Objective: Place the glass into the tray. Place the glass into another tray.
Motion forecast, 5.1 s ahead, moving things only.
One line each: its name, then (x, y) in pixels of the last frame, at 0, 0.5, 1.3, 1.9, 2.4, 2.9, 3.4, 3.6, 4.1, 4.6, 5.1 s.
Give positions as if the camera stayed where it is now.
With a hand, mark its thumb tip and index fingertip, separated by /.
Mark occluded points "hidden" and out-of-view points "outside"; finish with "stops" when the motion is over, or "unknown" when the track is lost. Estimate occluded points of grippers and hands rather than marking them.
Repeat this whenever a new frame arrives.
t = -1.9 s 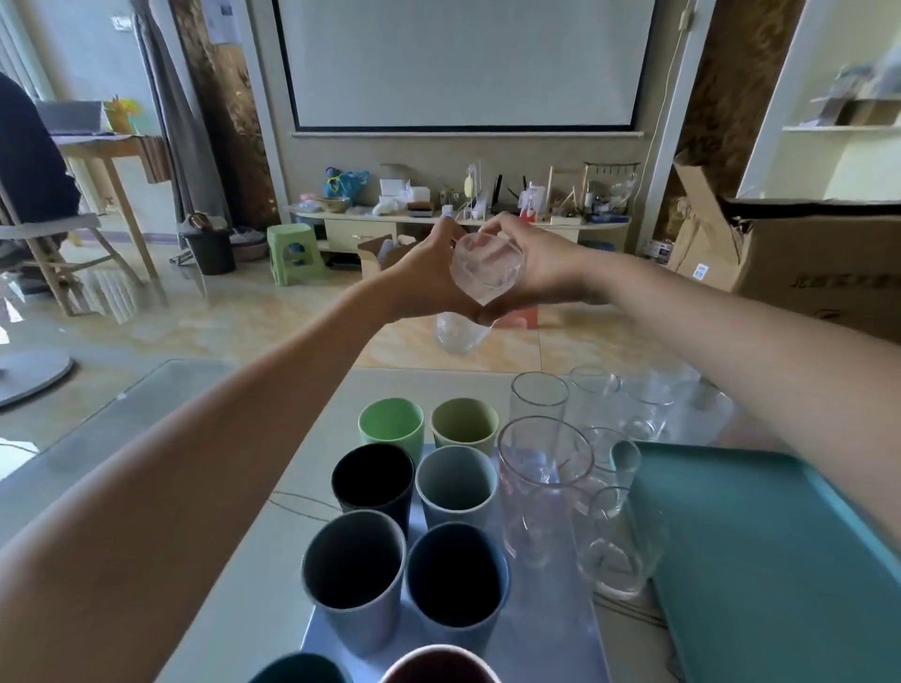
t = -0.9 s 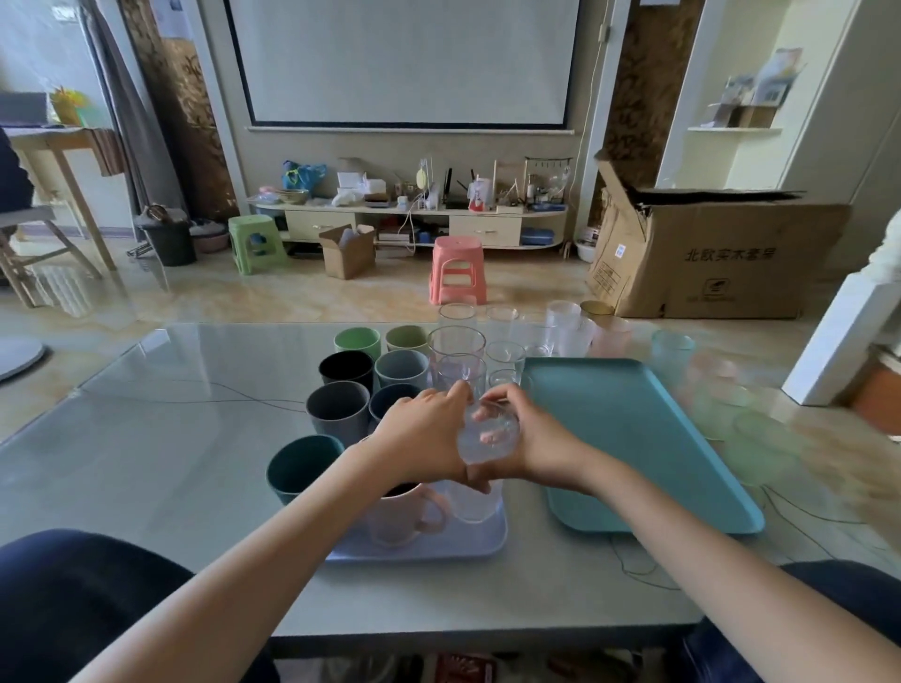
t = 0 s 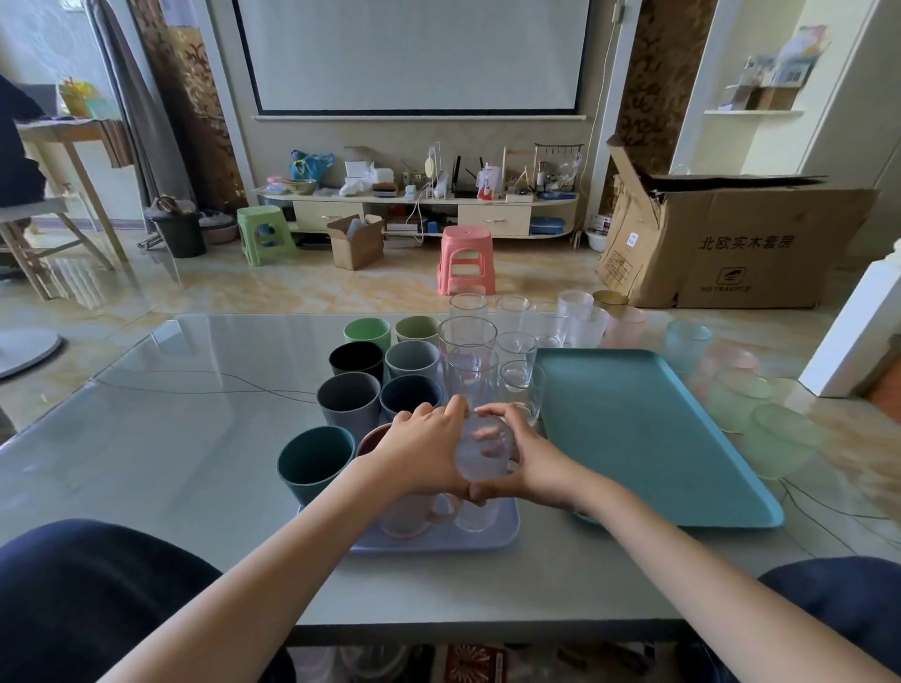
small clear glass: (520, 390) (520, 390) (520, 390) (520, 391) (572, 367) (560, 363) stops
small clear glass: (515, 355) (515, 355) (515, 355) (515, 355) (515, 355) (515, 355) (511, 360) (511, 356) (583, 385) (573, 400) (571, 401)
left hand: (489, 497)/(463, 418) (519, 408)/(507, 351) (565, 469)/(558, 435) (555, 459)/(558, 437) (552, 446)/(541, 405) (551, 446)/(543, 404) (549, 446)/(541, 404) (550, 447)/(543, 404) (552, 450)/(542, 410) (551, 449)/(544, 410) (554, 444)/(549, 418)
right hand: (468, 494)/(476, 411) (604, 499)/(587, 473) (644, 503)/(618, 506) (501, 398)/(528, 362) (554, 375)/(583, 343) (539, 366)/(577, 328) (490, 355)/(527, 337) (490, 355)/(519, 332) (563, 384)/(582, 341) (555, 404)/(585, 360) (557, 404)/(583, 363)

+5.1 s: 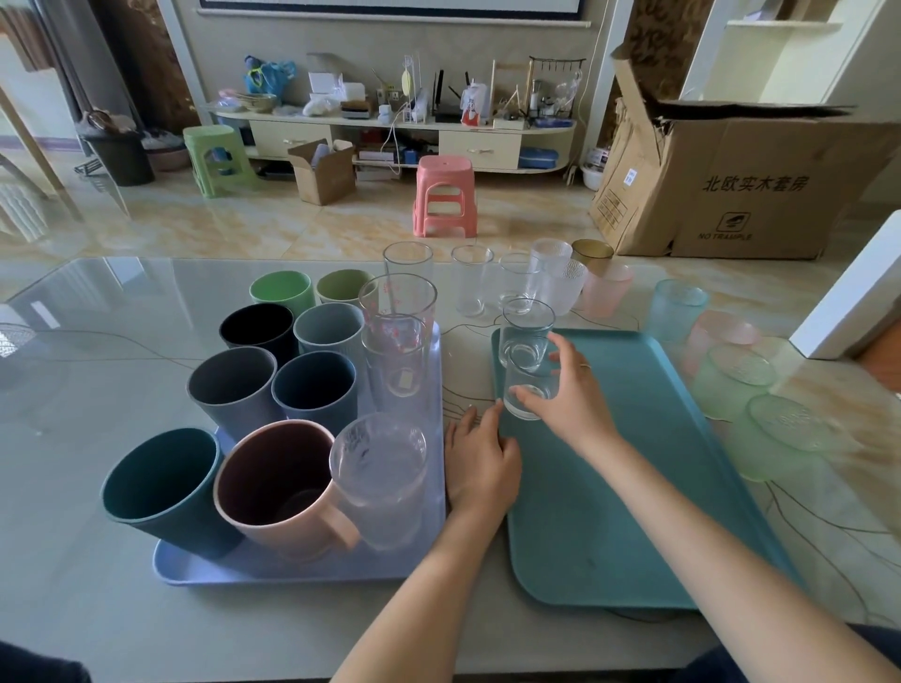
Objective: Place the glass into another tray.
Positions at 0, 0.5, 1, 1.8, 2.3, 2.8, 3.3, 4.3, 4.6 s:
tall clear glass: (472, 279) (472, 279) (472, 279) (569, 230) (558, 437) (545, 432) stops
wide clear glass tumbler: (517, 280) (517, 280) (517, 280) (517, 280) (517, 280) (517, 280) (517, 280) (648, 331) (646, 466)
left hand: (502, 438)/(501, 402) (465, 347)/(485, 352) (492, 361)/(505, 343) (499, 397)/(502, 370) (501, 421)/(507, 390) (494, 409)/(499, 386) (483, 395)/(490, 369) (492, 418)/(488, 389) (499, 443)/(491, 405)
right hand: (510, 388)/(547, 336) (555, 296)/(549, 294) (460, 276)/(473, 225) (539, 246)/(568, 193) (535, 440)/(553, 358) (554, 374)/(562, 331) (500, 284)/(509, 234) (626, 356)/(635, 284) (627, 497)/(636, 389)

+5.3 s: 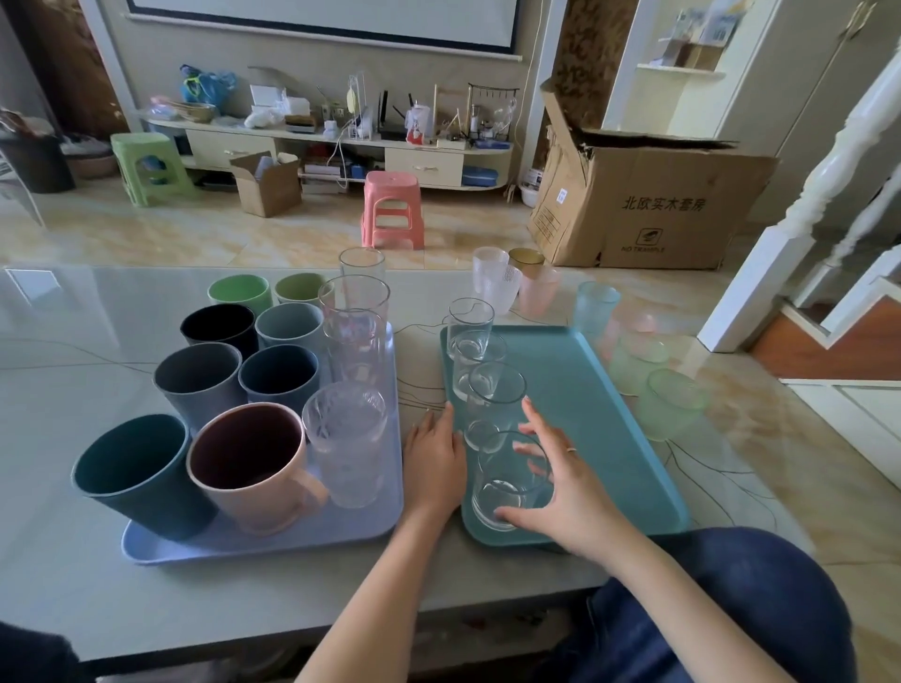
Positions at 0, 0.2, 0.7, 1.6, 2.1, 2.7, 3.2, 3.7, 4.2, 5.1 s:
translucent green cup: (670, 403) (670, 403) (670, 403) (668, 393) (640, 362) (514, 323) stops
translucent green cup: (638, 362) (638, 362) (638, 362) (638, 362) (638, 362) (638, 362) (638, 362) (632, 351) (532, 350) (526, 356)
left hand: (449, 430)/(444, 398) (449, 429)/(444, 399) (449, 428)/(447, 399) (443, 430)/(446, 399) (442, 433)/(444, 398) (425, 395)/(429, 374) (445, 365)/(447, 359) (444, 378)/(448, 367) stops
right hand: (488, 518)/(522, 403) (534, 433)/(550, 380) (519, 400)/(483, 407) (625, 387)/(697, 356) (624, 379)/(664, 338) (502, 330)/(520, 293) (561, 329)/(590, 288) (614, 349)/(651, 312) (516, 365)/(533, 309) (545, 334)/(527, 330)

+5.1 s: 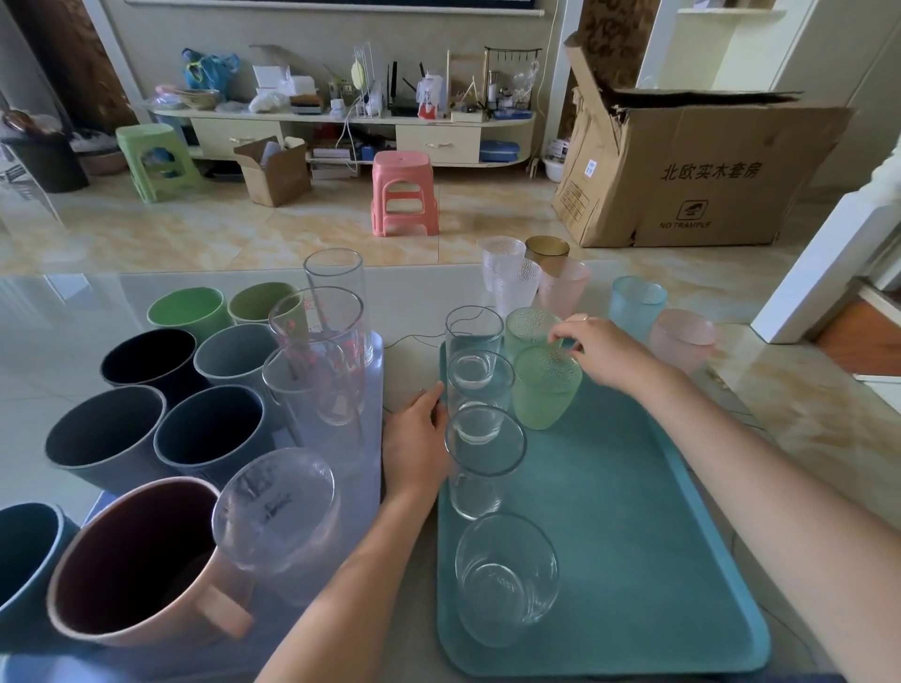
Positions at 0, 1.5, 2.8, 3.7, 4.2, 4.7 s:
wide translucent pink cup: (680, 342) (670, 342) (562, 461) stops
translucent blue cup: (635, 307) (635, 307) (635, 307) (635, 307) (637, 309) (689, 408)
right hand: (570, 349)/(547, 344) (707, 348)/(707, 354) (461, 476)/(463, 375) (569, 417)/(564, 351) (634, 320)/(635, 317) (703, 441)/(700, 437)

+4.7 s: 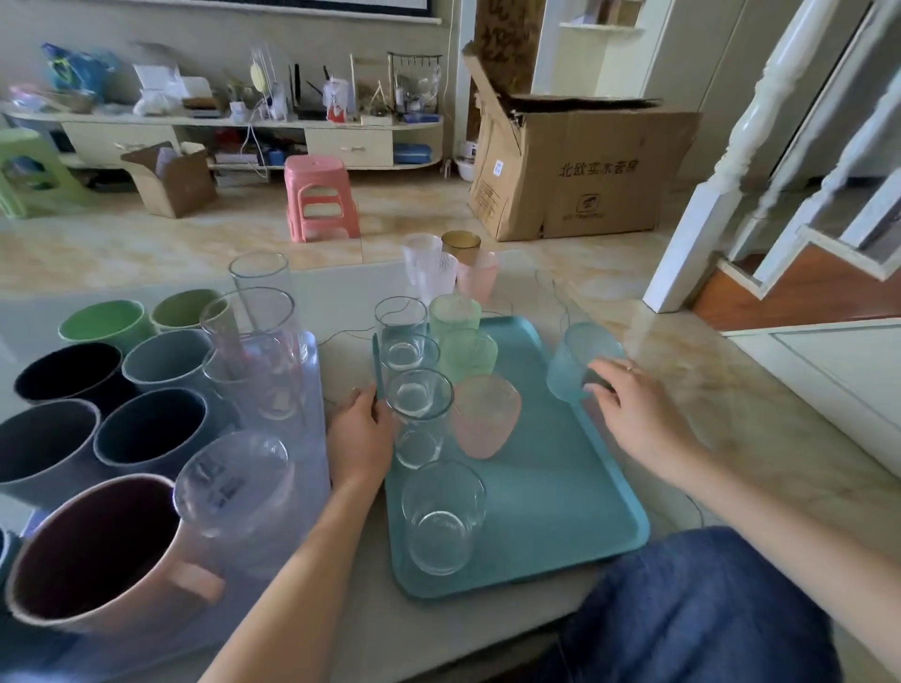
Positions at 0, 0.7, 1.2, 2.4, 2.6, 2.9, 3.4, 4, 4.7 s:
translucent blue cup: (581, 362) (521, 498) (524, 505) (533, 508) stops
small translucent pink cup: (477, 276) (477, 276) (477, 276) (481, 274) (492, 278) (514, 317) stops
left hand: (381, 400)/(381, 390) (378, 431)/(370, 401) (365, 424)/(373, 396) unknown
right hand: (592, 384)/(590, 382) (537, 530)/(527, 529) (518, 527)/(508, 493) (490, 269)/(489, 272) (509, 268)/(508, 271) (537, 312)/(529, 314) (522, 321)/(519, 324) (515, 319)/(518, 325) (482, 373)/(504, 394)

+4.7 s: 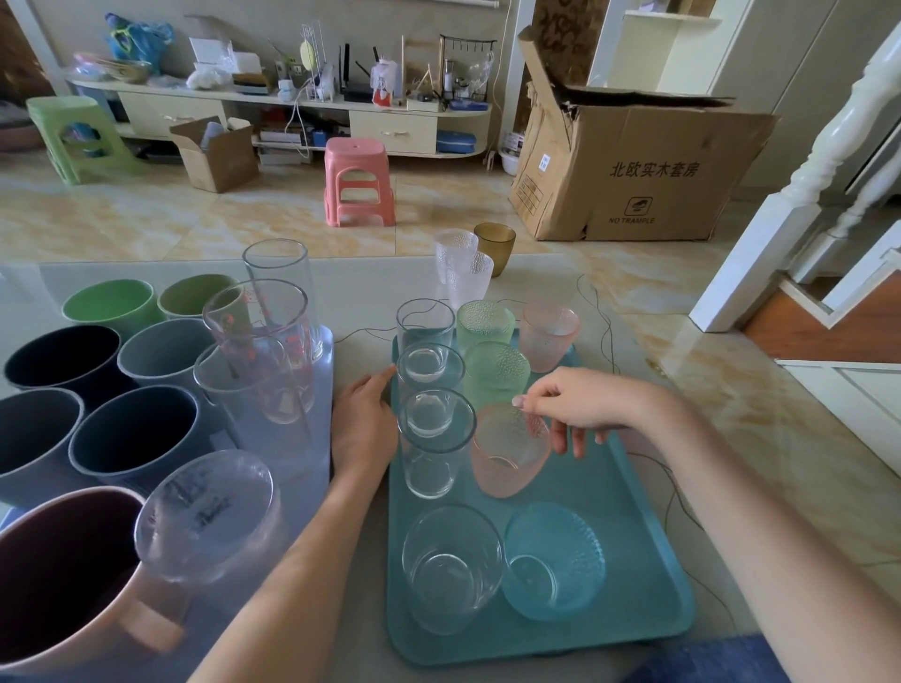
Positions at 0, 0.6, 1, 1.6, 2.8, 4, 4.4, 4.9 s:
frosted white cup: (470, 277) (470, 277) (471, 278) (578, 355) (565, 381) stops
amber cup: (493, 248) (493, 248) (493, 248) (493, 248) (489, 246) (606, 388) (586, 452) (594, 459)
left hand: (387, 408)/(393, 378) (384, 408)/(391, 387) (382, 397)/(390, 391) (386, 420)/(395, 380) (366, 375)/(383, 357) (396, 429)/(391, 427) (393, 435)/(390, 421) (393, 433)/(390, 414)
right hand: (510, 398)/(533, 423) (508, 264)/(489, 255) (483, 273)/(476, 276) (595, 375)/(585, 371) (501, 248)/(497, 224) (632, 420)/(628, 407) (605, 463)/(594, 457) (600, 470)/(598, 474)

